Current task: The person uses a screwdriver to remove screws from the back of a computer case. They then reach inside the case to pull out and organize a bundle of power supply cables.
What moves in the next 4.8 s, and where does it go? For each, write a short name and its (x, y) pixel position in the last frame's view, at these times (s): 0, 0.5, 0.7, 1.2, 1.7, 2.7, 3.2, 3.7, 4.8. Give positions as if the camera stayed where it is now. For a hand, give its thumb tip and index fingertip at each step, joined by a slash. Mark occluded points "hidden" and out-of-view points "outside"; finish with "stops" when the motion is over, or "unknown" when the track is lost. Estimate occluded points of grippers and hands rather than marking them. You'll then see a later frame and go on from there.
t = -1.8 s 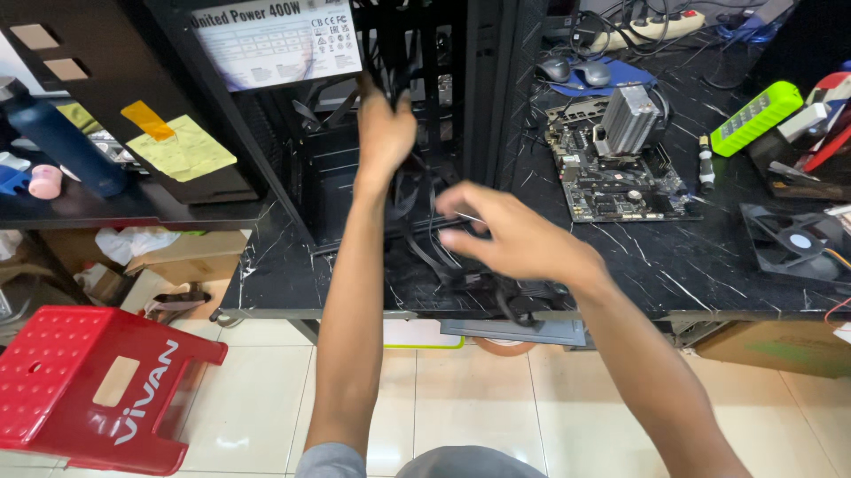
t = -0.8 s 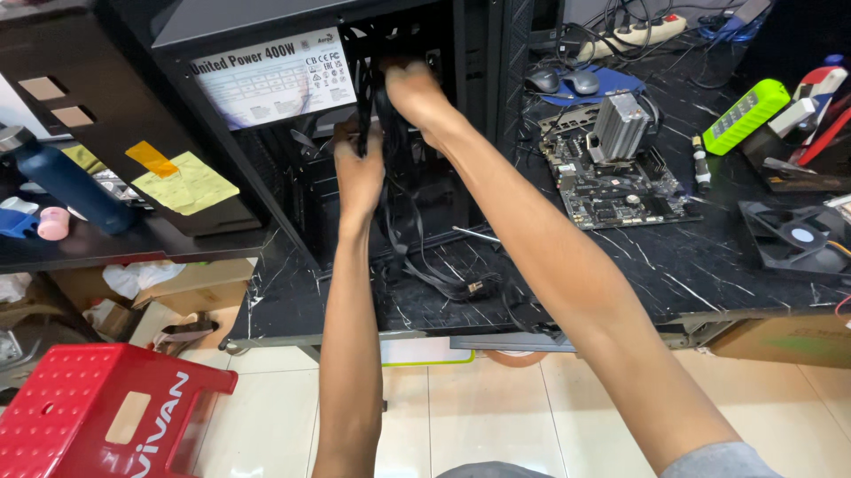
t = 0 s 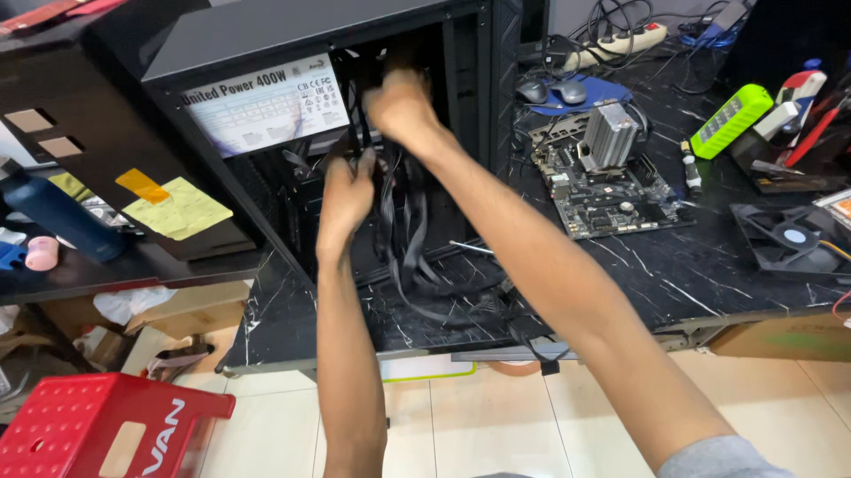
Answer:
bundle of black power supply cables: (406, 212) (398, 221) (392, 234) (394, 285) (411, 270) (379, 211) (390, 208) (404, 223) (391, 248)
left hand: (370, 154)/(377, 173) (428, 185)/(394, 174) (433, 187)/(396, 172) (397, 147)/(374, 172) (375, 147)/(349, 172) (339, 198)/(358, 168) (395, 249)/(394, 220) (363, 227)/(372, 202) (464, 345)/(471, 314)
right hand: (365, 97)/(380, 115) (362, 261)/(413, 166) (360, 279)/(427, 186) (386, 476)/outside (404, 271)/(493, 212) (320, 278)/(357, 300) (381, 220)/(387, 268) (440, 219)/(443, 222) (407, 229)/(396, 215)

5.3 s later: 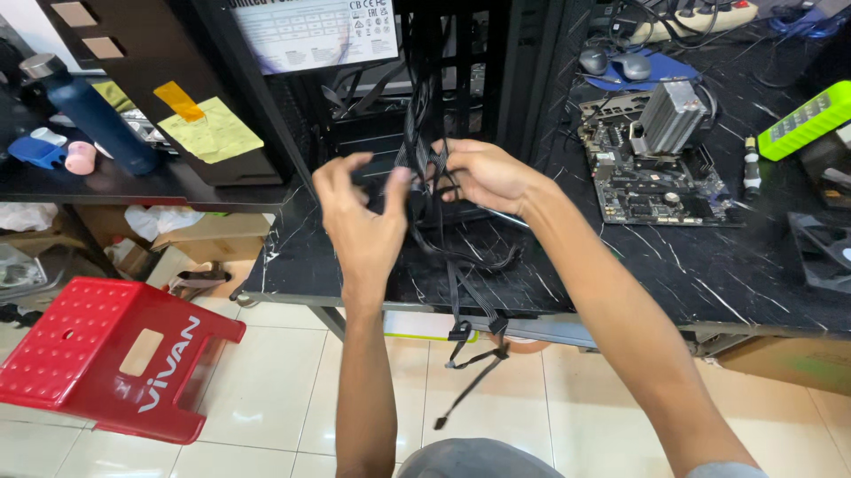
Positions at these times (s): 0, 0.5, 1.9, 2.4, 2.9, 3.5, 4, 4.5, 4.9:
bundle of black power supply cables: (428, 193) (444, 185) (473, 192) (449, 179) (456, 177) (444, 185) (444, 173) stops
left hand: (403, 178)/(369, 164) (431, 176)/(436, 191) (427, 122)/(454, 109) (440, 69)/(438, 41) (430, 37)/(423, 1) (403, 62)/(394, 67) (432, 31)/(432, 24) (439, 36)/(441, 17) (434, 21)/(440, 10)
right hand: (442, 177)/(425, 162) (460, 124)/(430, 150) (513, 281)/(483, 198) (453, 95)/(431, 92) outside (431, 8)/outside (438, 10)/(438, 22) (429, 6)/outside outside/(432, 6)

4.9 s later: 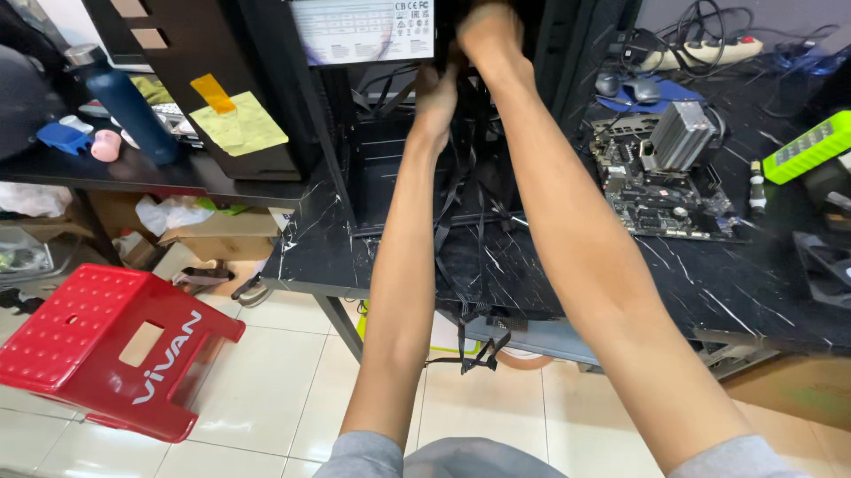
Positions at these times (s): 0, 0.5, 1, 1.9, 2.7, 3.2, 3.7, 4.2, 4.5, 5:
bundle of black power supply cables: (465, 179) (455, 201) (454, 190) (454, 191) (441, 191) (445, 195) (442, 193) (438, 191) (441, 184) (438, 182)
left hand: (464, 35)/(470, 26) (440, 37)/(446, 47) (441, 58)/(450, 27) (449, 52)/(449, 71) (438, 48)/(438, 59) (451, 55)/(440, 81) (441, 59)/(443, 75) (438, 67)/(444, 76) (440, 64)/(444, 73) (439, 72)/(437, 79)
right hand: (450, 12)/(461, 23) outside (462, 29)/(462, 27) (475, 48)/(468, 50) (457, 18)/(458, 37) (461, 16)/(478, 29) (447, 7)/outside (471, 35)/(472, 10) (464, 24)/(452, 5) (447, 24)/(454, 2)

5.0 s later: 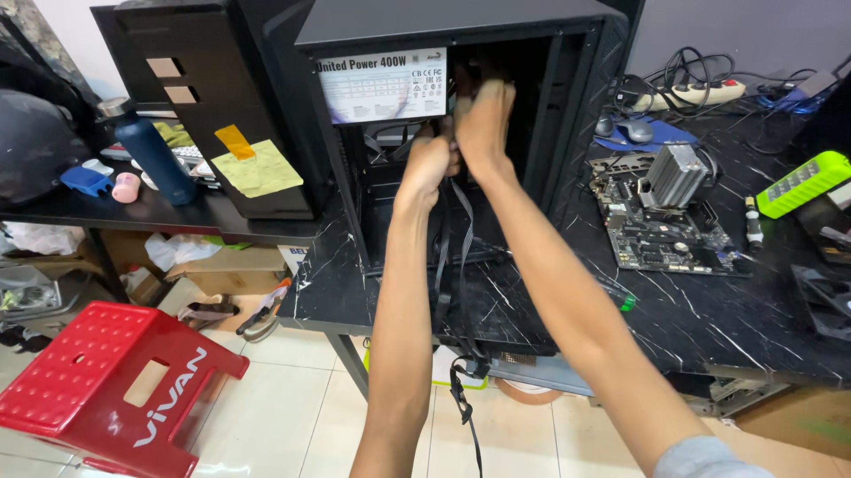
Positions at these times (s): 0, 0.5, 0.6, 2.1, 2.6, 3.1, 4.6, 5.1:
left hand: (457, 119)/(455, 126) (459, 111)/(463, 127) (463, 110)/(462, 139) (457, 123)/(468, 132) (463, 122)/(470, 134) (468, 119)/(456, 126) (407, 112)/(436, 83) (387, 59)/(414, 33)
right hand: (465, 79)/(470, 60) (479, 76)/(479, 74) (476, 67)/(474, 66) (478, 53)/(512, 11) (464, 44)/(471, 24) unknown

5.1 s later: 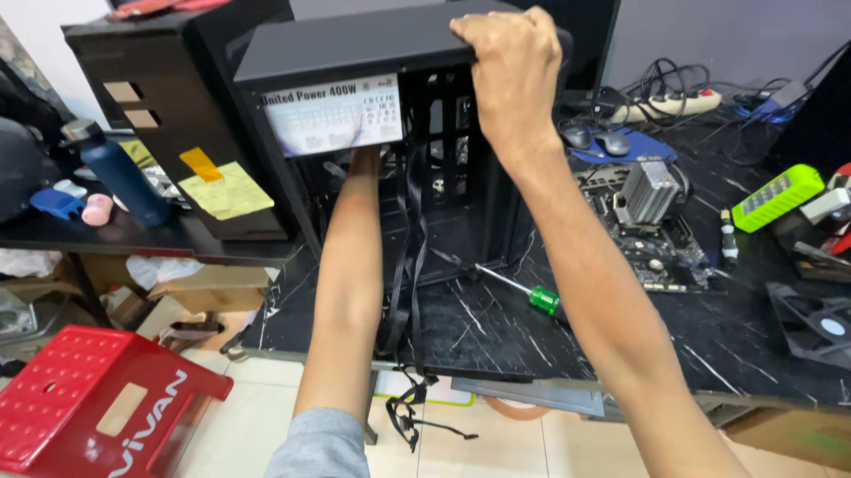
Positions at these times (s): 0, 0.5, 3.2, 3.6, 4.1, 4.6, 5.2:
bundle of black power supply cables: (410, 239) (410, 239) (414, 264) (423, 281) (454, 283) (427, 264) (460, 276)
left hand: (345, 82)/(374, 56) (368, 114)/(396, 87) (446, 236)/(429, 229) (438, 242)/(437, 223) (421, 256)/(428, 262) (414, 299)/(393, 256) (448, 287)/(451, 256)
right hand: (487, 48)/(453, 24) (472, 41)/(451, 30) (481, 121)/(494, 101) (453, 272)/(442, 246) (485, 289)/(467, 284) (501, 280)/(493, 299) (494, 303)/(475, 305)

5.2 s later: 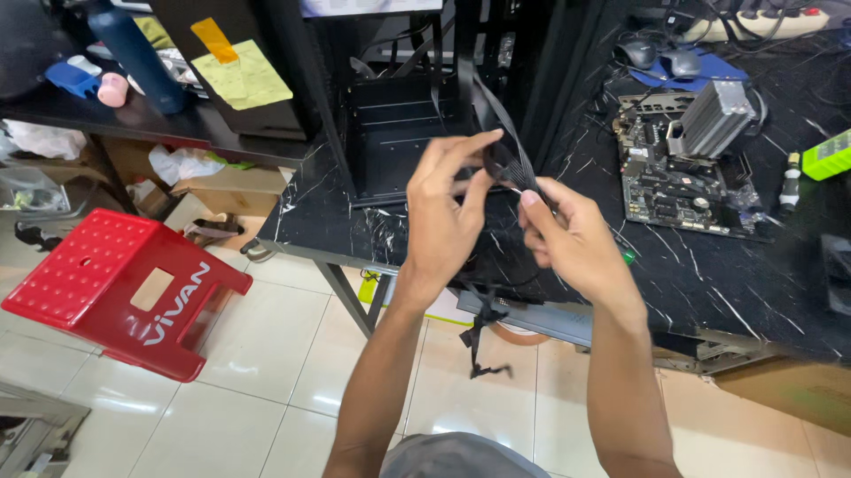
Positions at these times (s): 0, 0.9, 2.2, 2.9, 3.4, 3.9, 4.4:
bundle of black power supply cables: (503, 166) (488, 143) (461, 171) (459, 148) (462, 152) (456, 142) (462, 114)
left hand: (489, 175)/(499, 138) (439, 148)/(432, 148) (490, 193)/(441, 143) (425, 180)/(418, 147) (463, 212)/(442, 160) (469, 173)/(433, 116) (451, 121)/(447, 135)
right hand: (532, 204)/(510, 205) (574, 154)/(556, 119) (477, 173)/(464, 158) (559, 124)/(534, 93) (552, 99)/(531, 77) (580, 48)/(554, 58) (550, 106)/(548, 103)

